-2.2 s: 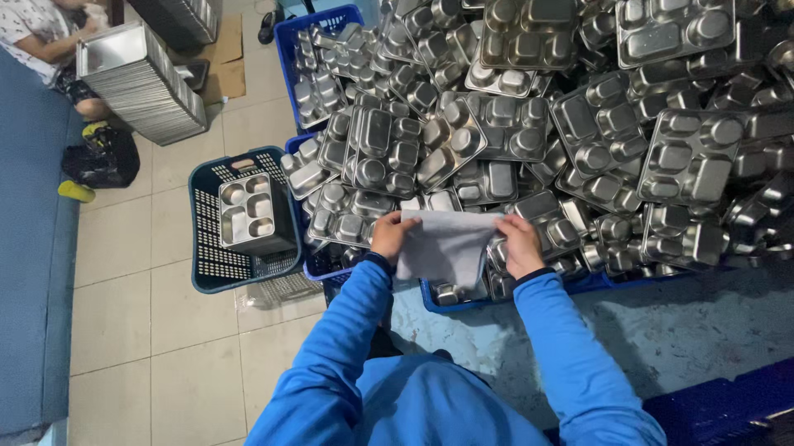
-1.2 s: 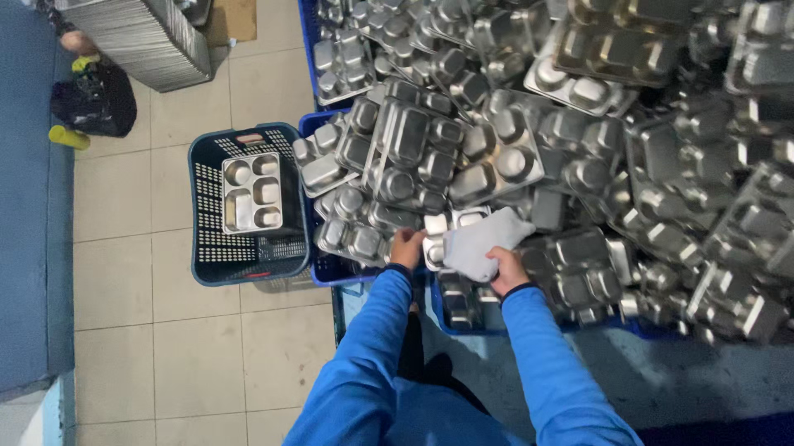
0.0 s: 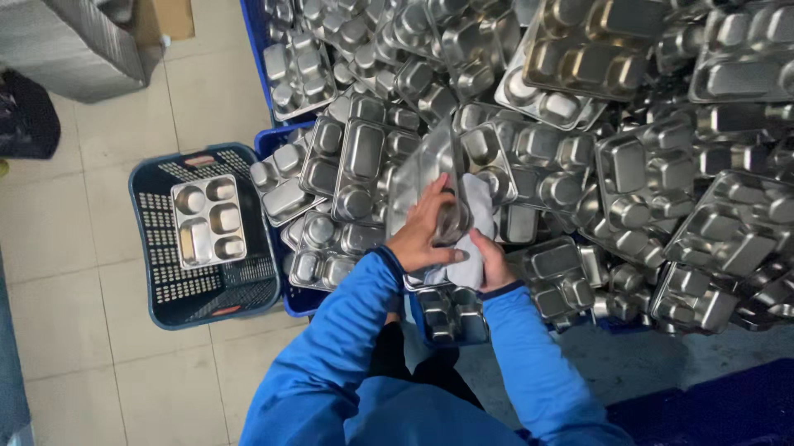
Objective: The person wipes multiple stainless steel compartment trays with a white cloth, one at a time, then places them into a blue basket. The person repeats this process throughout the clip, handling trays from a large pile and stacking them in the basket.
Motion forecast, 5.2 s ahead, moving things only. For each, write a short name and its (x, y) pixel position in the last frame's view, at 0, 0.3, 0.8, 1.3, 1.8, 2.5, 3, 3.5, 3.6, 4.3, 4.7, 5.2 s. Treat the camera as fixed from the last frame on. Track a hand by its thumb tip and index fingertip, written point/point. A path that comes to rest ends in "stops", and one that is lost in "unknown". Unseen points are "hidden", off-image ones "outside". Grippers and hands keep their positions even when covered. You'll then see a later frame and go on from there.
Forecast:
white cloth: (475, 229) (524, 241) (573, 312) (492, 385) (509, 393) (562, 344) (631, 333) (651, 323) (689, 319) (675, 323) (630, 383) (637, 396)
steel compartment tray: (431, 192) (484, 262) (551, 313) (517, 304) (483, 266) (536, 331) (530, 339) (510, 331) (520, 345) (568, 413) (478, 366) (511, 327)
left hand: (456, 254)/(448, 199) (449, 247)/(461, 232) (534, 370)/(536, 283) (489, 346)/(508, 282) (411, 287)/(449, 262) (458, 393)/(501, 323) (412, 380)/(461, 307) (384, 366)/(436, 302) (394, 383)/(444, 312) outside (358, 378)/(412, 321) (440, 425)/(466, 337)
right hand: (476, 233)/(457, 223) (513, 263)/(501, 242) (557, 351)/(576, 299) (487, 401)/(494, 367) (504, 393)/(516, 363) (532, 370)/(576, 313) (598, 343)/(647, 293) (671, 301)/(652, 277) (738, 318)/(704, 279) (656, 311)/(656, 276) (611, 348)/(592, 312) (641, 360)/(619, 322)

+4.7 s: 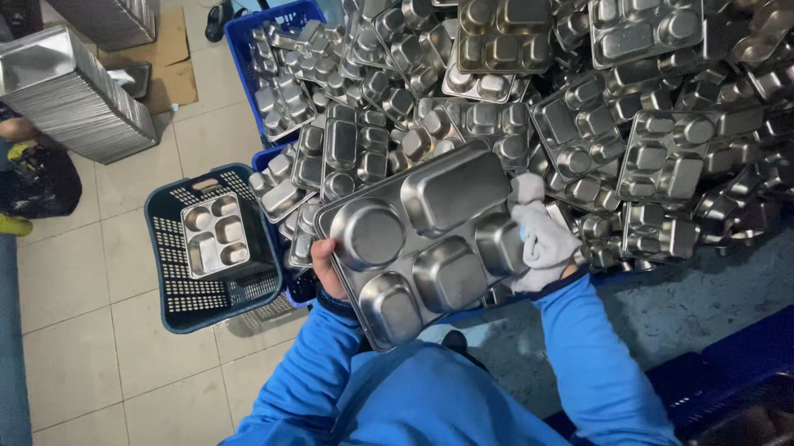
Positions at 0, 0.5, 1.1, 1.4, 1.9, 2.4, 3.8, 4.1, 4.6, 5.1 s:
white cloth: (541, 238) (546, 245) (533, 241) (540, 250) (533, 206) (461, 232) (447, 263) (508, 177) (463, 219) (556, 155)
steel compartment tray: (424, 242) (434, 192) (465, 200) (486, 175) (454, 215) (469, 231) (440, 166) (443, 178) (446, 185) (456, 200)
left hand: (328, 239)/(368, 208) (389, 261)/(407, 211) (456, 310)/(504, 244) (423, 237)/(381, 180) (414, 219)/(415, 192) (432, 248)/(433, 203) (365, 206)/(375, 173) (362, 217)/(384, 188) (373, 214)/(386, 183) (385, 223)/(401, 188)
right hand: (519, 210)/(506, 193) (540, 212)/(524, 194) (505, 238)/(489, 231) (516, 233)/(515, 218) (491, 239)/(527, 212) (439, 275)/(429, 253) (480, 239)/(474, 231) (491, 212)/(492, 180) (478, 239)/(469, 209) (509, 202)/(510, 154)

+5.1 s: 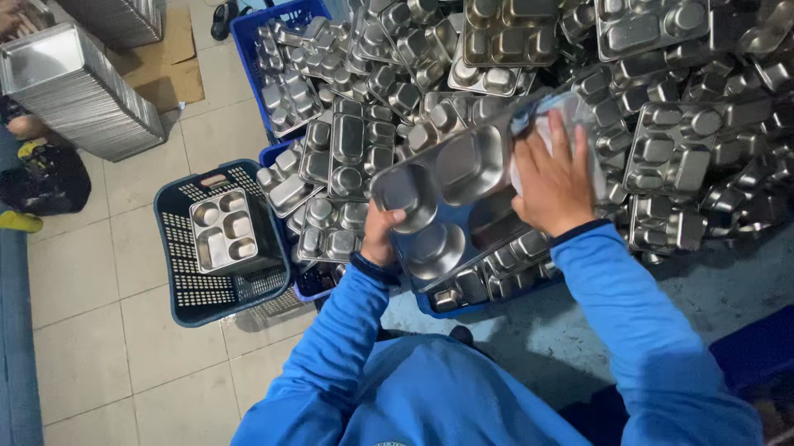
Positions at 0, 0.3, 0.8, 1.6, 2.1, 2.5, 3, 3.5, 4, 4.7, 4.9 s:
white cloth: (564, 149) (517, 192) (466, 163) (468, 223) (442, 186) (312, 214) (315, 196) (254, 279) (261, 266) (341, 244) (363, 224)
steel compartment tray: (465, 192) (455, 202) (459, 205) (461, 217) (401, 215) (370, 224) (317, 260) (267, 264) (217, 223) stops
left hand: (394, 214)/(410, 180) (385, 219)/(399, 190) (390, 222)/(404, 201) (389, 229)/(400, 212) (329, 234)/(345, 221) (292, 237)/(290, 217) (189, 240)/(206, 238) (199, 278)/(202, 280) (171, 259)/(151, 278) (334, 233)/(344, 230) (372, 234)/(373, 221)
right hand: (517, 195)/(519, 147) (519, 189)/(508, 152) (446, 212)/(433, 160) (508, 186)/(495, 178) (424, 213)/(409, 180) (317, 198)/(308, 184) (287, 173)/(279, 169) (241, 250)/(246, 243) (230, 256)/(241, 239) (354, 226)/(358, 216) (405, 233)/(400, 241)

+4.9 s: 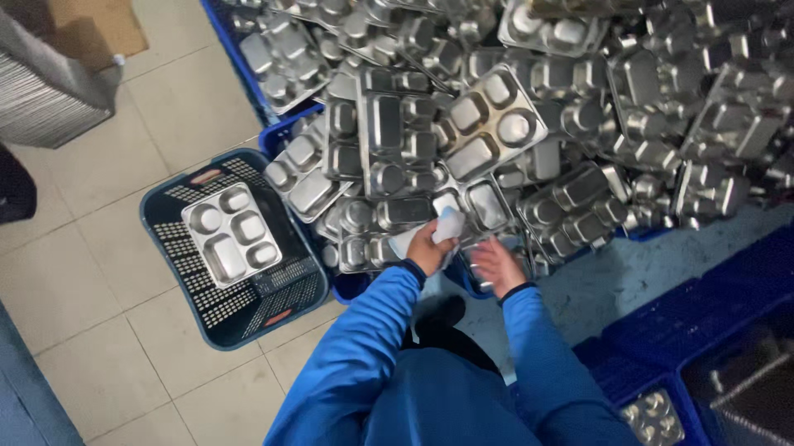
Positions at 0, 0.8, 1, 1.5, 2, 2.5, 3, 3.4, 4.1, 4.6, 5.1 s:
white cloth: (440, 230) (611, 204) (620, 202) (616, 204) (686, 157) (655, 172) (637, 282) (687, 305) (723, 261) (696, 234) (737, 200)
steel compartment tray: (572, 213) (572, 213) (557, 193) (574, 188) (639, 178) (632, 195) (650, 216) (643, 235) (674, 253) (703, 252) (666, 269)
left hand: (455, 242)/(448, 224) (541, 203)/(520, 198) (527, 193)/(508, 200) (542, 187)/(541, 187) (633, 195)/(625, 179) (598, 239)/(581, 190) (618, 267)/(607, 198) (608, 253)/(608, 217) (598, 270)/(618, 239) (636, 306)/(638, 240) (550, 300)/(567, 236)
right hand: (490, 234)/(478, 239) (628, 218)/(625, 199) (637, 219)/(637, 192) (617, 218)/(617, 194) (698, 205)/(692, 160) (626, 252)/(665, 183) (595, 337)/(635, 285) (654, 358)/(705, 297) (701, 310)/(743, 276) (662, 289)/(691, 218) (736, 222)/(720, 204)

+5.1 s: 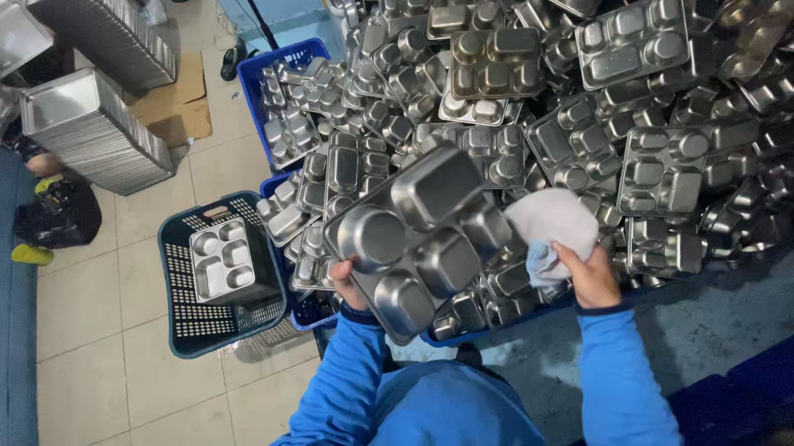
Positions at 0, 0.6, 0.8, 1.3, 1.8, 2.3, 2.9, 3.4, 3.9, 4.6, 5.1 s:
white cloth: (551, 230) (509, 202) (491, 188) (533, 259) (501, 288) (503, 306) (479, 303) (466, 255) (481, 272) (427, 275) (372, 219)
steel compartment tray: (419, 242) (477, 252) (477, 256) (420, 271) (403, 248) (436, 225) (462, 195) (471, 210) (470, 211) (422, 263) (349, 305)
left hand: (349, 264)/(380, 227) (460, 342)/(477, 251) (456, 350)/(473, 256) (352, 321)/(381, 251) (315, 273)/(339, 229) (430, 335)/(481, 261) (391, 230)/(406, 211) (425, 238)/(420, 193) (391, 246)/(400, 213) (370, 280)/(367, 240) (260, 300)/(277, 290)
right hand: (550, 248)/(544, 236) (512, 194)/(515, 168) (497, 191)/(493, 161) (503, 222)/(488, 216) (515, 273)/(496, 271) (500, 264)/(473, 257) (477, 265)/(481, 266) (445, 305)/(445, 294) (506, 247)/(505, 224) (419, 254)/(408, 244) (367, 225)/(365, 216)

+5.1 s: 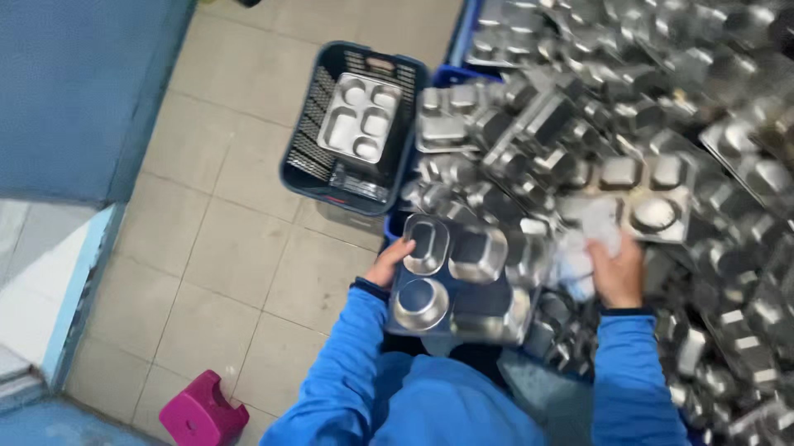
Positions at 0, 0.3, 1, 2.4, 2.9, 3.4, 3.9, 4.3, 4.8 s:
white cloth: (583, 244) (466, 262) (407, 218) (566, 274) (598, 263) (621, 219) (704, 227) (747, 318) (759, 393)
steel compartment tray: (469, 280) (405, 241) (351, 112) stops
steel compartment tray: (546, 139) (546, 139) (546, 139) (542, 165) (573, 168) (601, 189) (595, 240) (595, 303) (689, 317)
left hand: (411, 242)/(426, 235) (343, 179)/(320, 173) (331, 186)/(311, 185) (511, 175)/(501, 178) (557, 183)/(559, 174) (599, 198)/(621, 178) (617, 223)/(647, 225) (664, 320)/(704, 292) outside/(749, 373)
right hand: (574, 248)/(574, 232) (450, 233)/(445, 218) (399, 197)/(401, 187) (562, 288)/(596, 281) (633, 289)/(623, 267) (613, 246)/(663, 208) (623, 262)/(670, 234) (640, 355)/(719, 333) (778, 398)/outside

